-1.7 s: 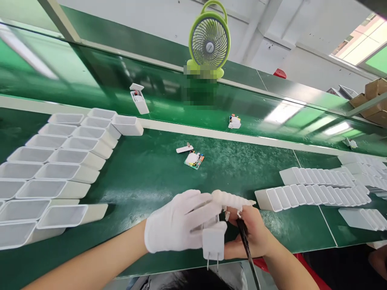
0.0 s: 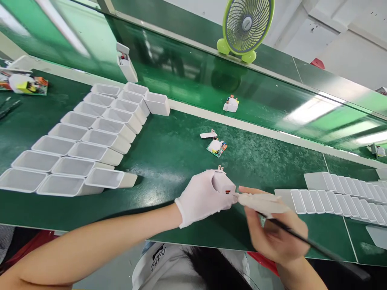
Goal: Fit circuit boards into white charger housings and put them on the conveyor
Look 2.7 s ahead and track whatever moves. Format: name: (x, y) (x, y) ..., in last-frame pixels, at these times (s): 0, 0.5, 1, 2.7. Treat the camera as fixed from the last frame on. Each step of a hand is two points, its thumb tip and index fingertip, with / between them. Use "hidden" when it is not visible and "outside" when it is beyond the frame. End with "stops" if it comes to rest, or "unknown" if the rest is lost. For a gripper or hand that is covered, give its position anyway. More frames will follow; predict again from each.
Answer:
metal tweezers: (296, 235) (267, 202) hidden hidden
white charger housing: (224, 185) (233, 226) (268, 119) (238, 100)
white charger housing: (157, 104) (157, 104) (162, 101) (199, 147)
left hand: (233, 197)/(225, 192) (240, 262)/(244, 195) (182, 118)/(177, 107) (203, 155)/(195, 130)
right hand: (252, 207)/(250, 203) (249, 207)/(231, 186) (262, 107)/(266, 111) unknown

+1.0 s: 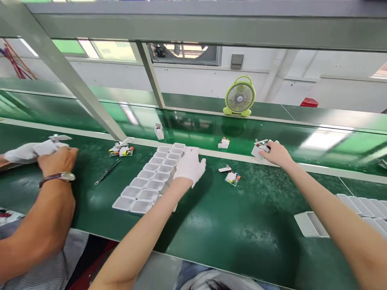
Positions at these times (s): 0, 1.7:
white charger housing: (261, 154) (239, 145)
white charger housing: (192, 152) (217, 179)
left hand: (204, 160)/(201, 154) (221, 185)/(213, 167)

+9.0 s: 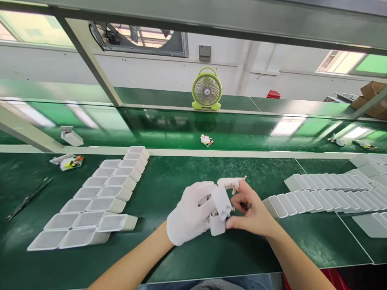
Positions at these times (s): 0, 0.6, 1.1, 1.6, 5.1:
metal tweezers: (242, 203) (256, 200) (258, 234) (249, 232) (287, 232)
white charger housing: (218, 219) (209, 197) (209, 197) (208, 195) hidden
left hand: (224, 212)/(220, 208) (223, 205)/(211, 206) (221, 203)/(213, 204) (215, 201)/(212, 203) unknown
right hand: (219, 221)/(225, 194) (240, 200)/(239, 199) (229, 214)/(222, 215) (226, 209)/(216, 212) (261, 223)/(264, 225)

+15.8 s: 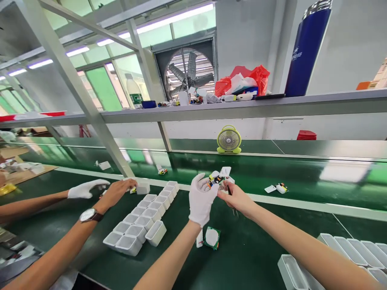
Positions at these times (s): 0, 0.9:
metal tweezers: (232, 197) (236, 228)
white charger housing: (228, 187) (200, 203)
circuit board with plug cap: (215, 179) (202, 267)
left hand: (214, 180)/(204, 173) (165, 227)/(160, 221)
right hand: (213, 190)/(216, 192) (217, 238)/(219, 217)

